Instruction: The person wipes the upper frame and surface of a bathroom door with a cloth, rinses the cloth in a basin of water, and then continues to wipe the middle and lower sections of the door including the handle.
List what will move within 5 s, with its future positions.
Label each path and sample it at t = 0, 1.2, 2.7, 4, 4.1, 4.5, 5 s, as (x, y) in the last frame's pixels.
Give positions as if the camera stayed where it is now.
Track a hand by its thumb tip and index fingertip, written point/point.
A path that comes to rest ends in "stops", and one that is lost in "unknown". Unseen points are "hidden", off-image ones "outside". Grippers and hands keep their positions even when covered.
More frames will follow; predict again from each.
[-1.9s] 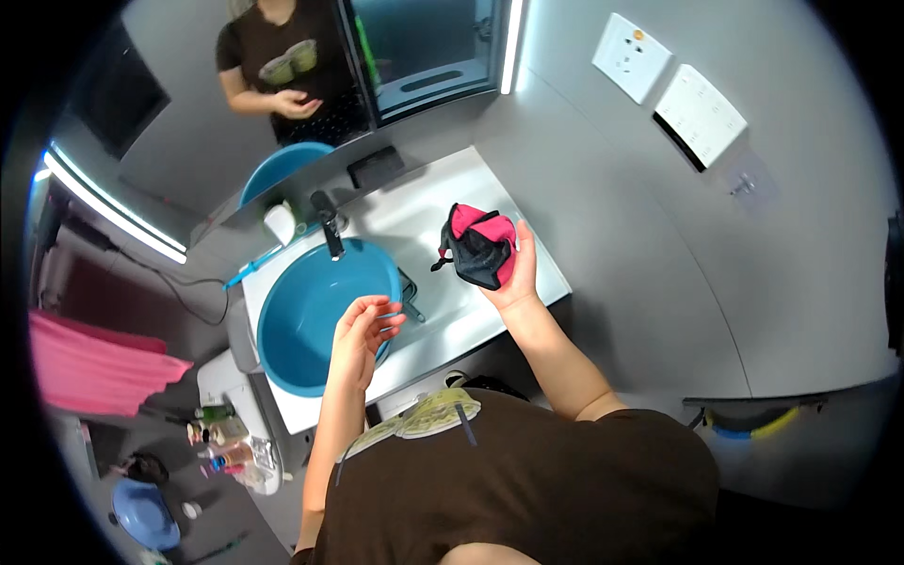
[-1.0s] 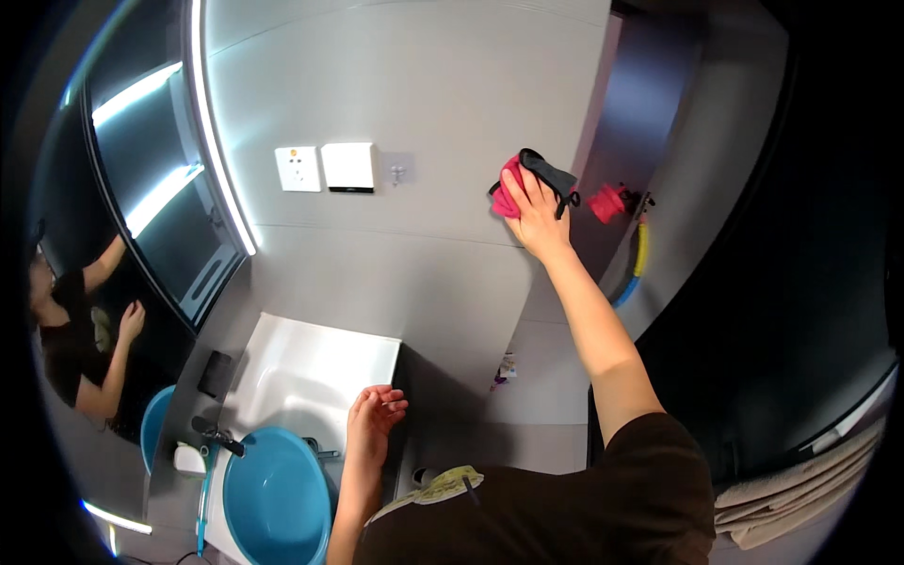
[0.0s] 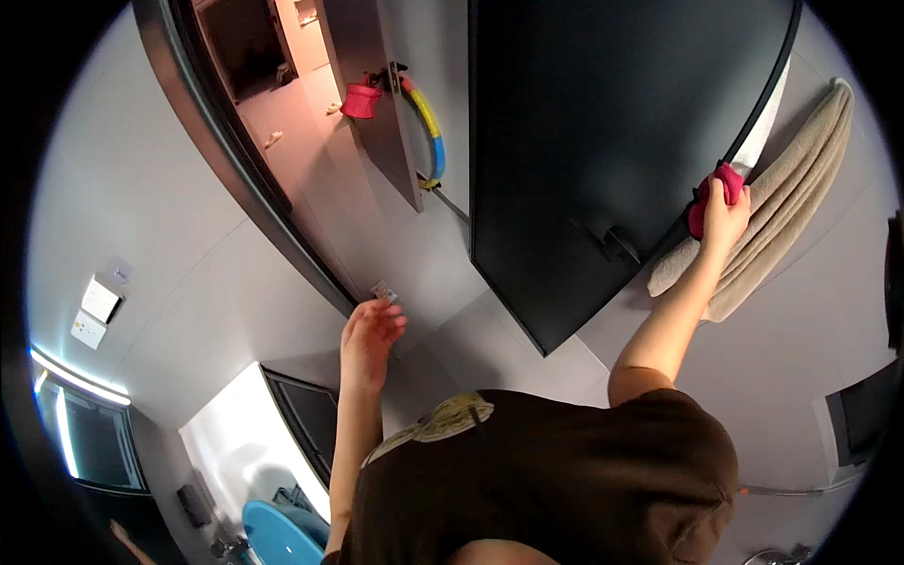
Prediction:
pink and black cloth: (715, 198) (482, 283) (326, 225) (279, 168) (255, 166) (183, 142) (128, 49)
dark frosted bathroom door: (607, 148) (440, 227) (363, 130) (331, 33) stops
left hand: (367, 303)/(383, 300) (280, 335)/(289, 333) (266, 273)/(264, 270) (184, 204)/(152, 136) (184, 207)/(151, 139) (175, 204)/(150, 141) (190, 205)/(135, 142)
right hand: (716, 176)/(724, 170) (476, 273)/(455, 248) (329, 216)/(326, 214) (294, 144)/(275, 151) (268, 150)/(248, 156) (170, 176)/(177, 130) unknown

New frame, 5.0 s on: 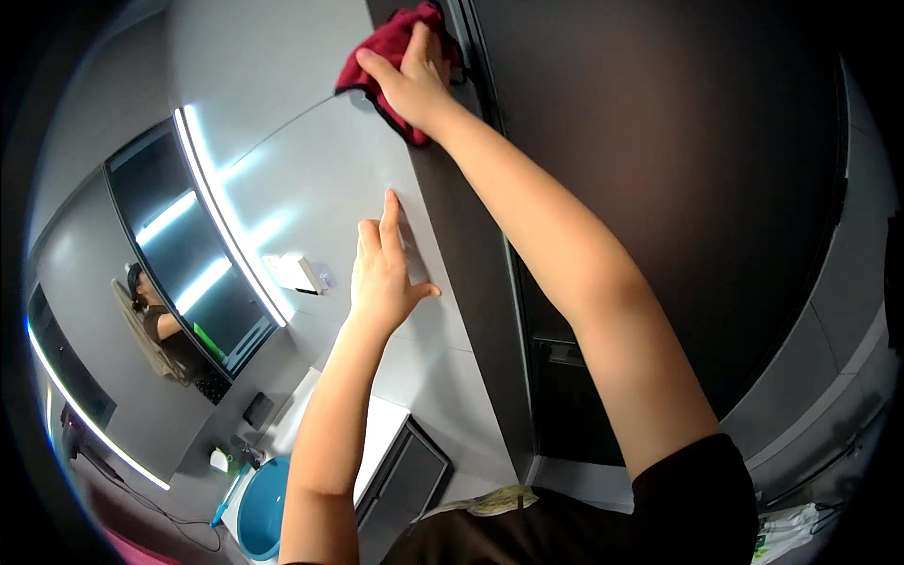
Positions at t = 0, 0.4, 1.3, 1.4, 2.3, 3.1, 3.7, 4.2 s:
pink and black cloth: (400, 68) (442, 78) (461, 241) (438, 191) outside outside (475, 145) (533, 47)
left hand: (428, 291)/(387, 191) (428, 289)/(387, 189) (383, 142)/(369, 94) (380, 118)/(342, 72) (382, 79)/(367, 8) (382, 89)/(377, 13) (389, 72)/(390, 9) (395, 74)/(405, 33)
right hand: (355, 56)/(415, 15) (414, 70)/(462, 49) (442, 259)/(464, 214) (419, 206)/(441, 153) outside outside (453, 165)/(470, 122) (549, 47)/(534, 15)

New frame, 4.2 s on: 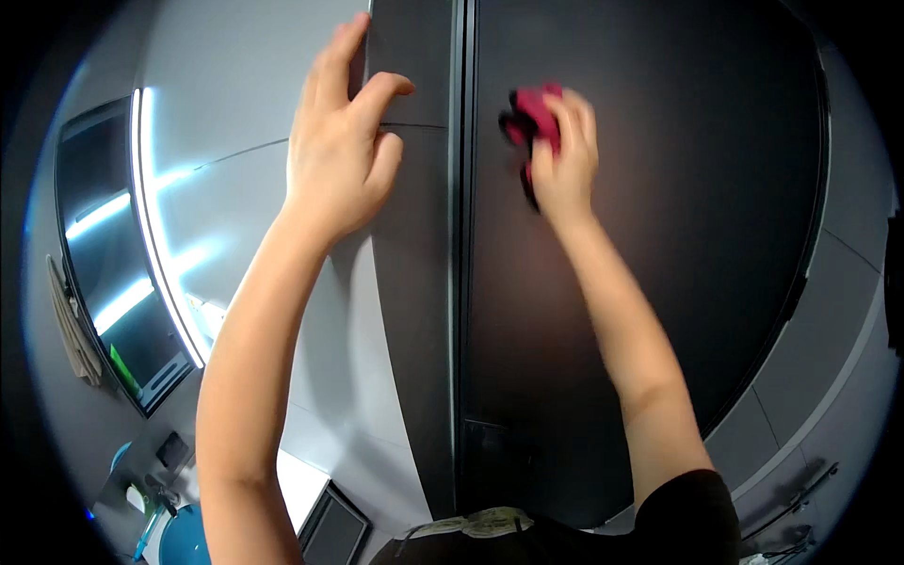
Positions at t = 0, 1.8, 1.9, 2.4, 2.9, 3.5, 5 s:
pink and black cloth: (534, 130) (495, 68) (492, 35) outside outside outside (677, 333)
left hand: (377, 132)/(405, 81) (505, 138)/(464, 107) (514, 117)/(469, 84) (544, 139)/(490, 85) (542, 147)/(488, 89) (534, 145)/(493, 92) (483, 344)/(557, 355)
right hand: (551, 132)/(548, 94) (480, 89)/(478, 47) (475, 50)/(474, 11) outside outside outside (732, 288)/(687, 273)

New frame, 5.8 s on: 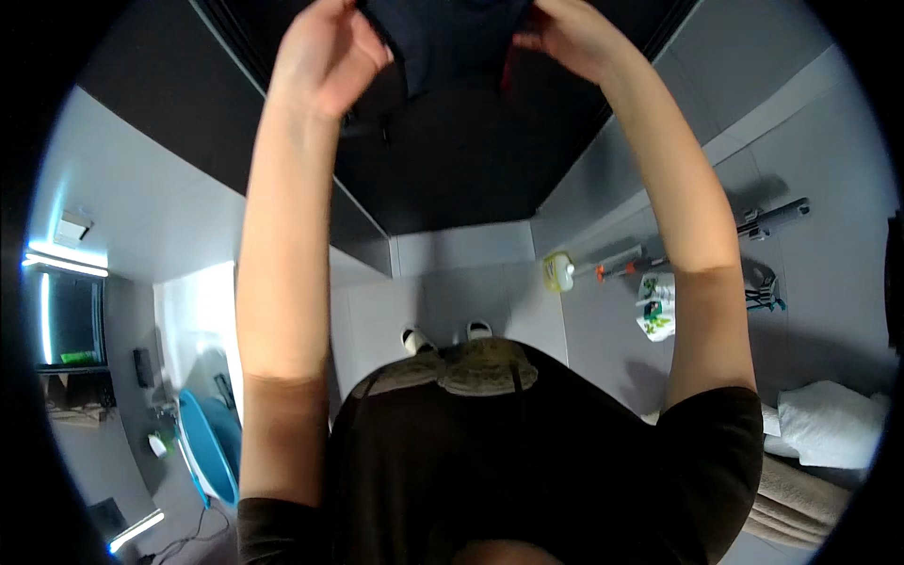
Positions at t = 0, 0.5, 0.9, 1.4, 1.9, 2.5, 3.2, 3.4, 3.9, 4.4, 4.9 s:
pink and black cloth: (452, 40) (486, 143) (447, 127) (412, 115) (387, 107) (384, 95) (405, 104) (385, 113) (366, 117) (369, 128) (400, 188)
dark frosted bathroom door: (459, 127) (459, 127) (459, 127) (459, 127) (459, 127) (459, 127) (459, 127) (459, 127) (398, 101) (422, 115) (410, 135)
left hand: outside (534, 17)/(554, 40) (542, 28)/(548, 31) (284, 130)/(268, 119) (224, 154)/(197, 161) (220, 173)/(199, 169) (222, 164)/(201, 164) (222, 166)/(201, 163) (228, 165)/(204, 162) (227, 165)/(209, 157) (220, 182)/(215, 175)
right hand: outside (498, 47)/(483, 40) (548, 38)/(541, 34) (455, 69)/(447, 46) (404, 86)/(395, 60) (396, 86)/(387, 63) (416, 102)/(417, 94) (377, 104)/(384, 94) (352, 122)/(364, 105) (369, 120)/(370, 117) (394, 188)/(397, 175)

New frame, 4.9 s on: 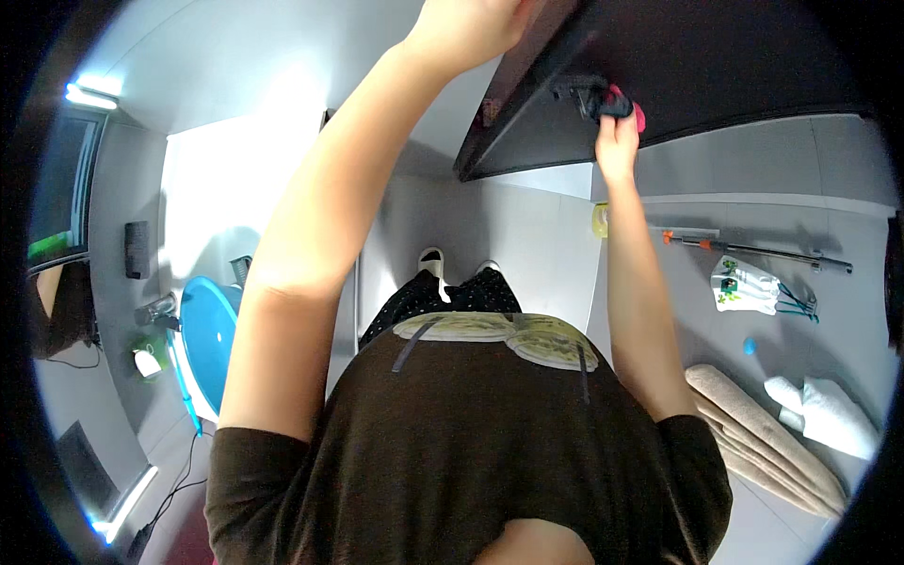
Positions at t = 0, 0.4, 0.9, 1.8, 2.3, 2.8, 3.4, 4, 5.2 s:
pink and black cloth: (614, 107) (589, 251) (577, 299) hidden hidden hidden hidden hidden (553, 222)
dark frosted bathroom door: (671, 78) (696, 171) (707, 261) (675, 248) (696, 209) (696, 209) (696, 209) (693, 231) (735, 34)
left hand: outside (502, 38)/(509, 23) (512, 99)/(529, 94) (542, 60)/(543, 59) (572, 64)/(571, 64) (563, 54)/(559, 53) (539, 42)/(537, 43) (544, 50)/(546, 42) (537, 138)/(500, 42)
right hand: (611, 104)/(612, 93) (603, 249)/(603, 242) (612, 298)/(604, 287) (611, 363)/(612, 353) unknown

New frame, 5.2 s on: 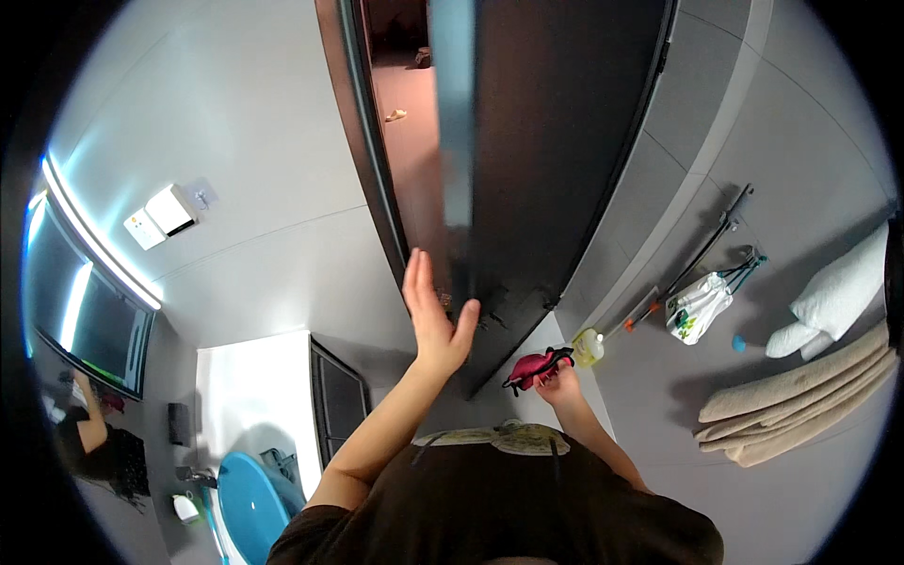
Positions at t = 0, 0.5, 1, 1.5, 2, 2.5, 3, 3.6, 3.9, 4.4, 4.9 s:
pink and black cloth: (538, 369) (560, 326) (534, 244) (504, 86) outside outside outside hidden hidden hidden hidden
dark frosted bathroom door: (544, 162) (511, 131) (507, 77) outside stops
left hand: (470, 298)/(429, 251) (458, 204)/(413, 173) (437, 143)/(387, 119) (439, 119)/(388, 101) (436, 116)/(386, 100) (421, 100)/(374, 85) outside outside outside outside outside
right hand: (561, 354)/(550, 352) (580, 311)/(569, 307) (545, 238)/(538, 220) (519, 76)/(512, 52) outside outside outside unknown

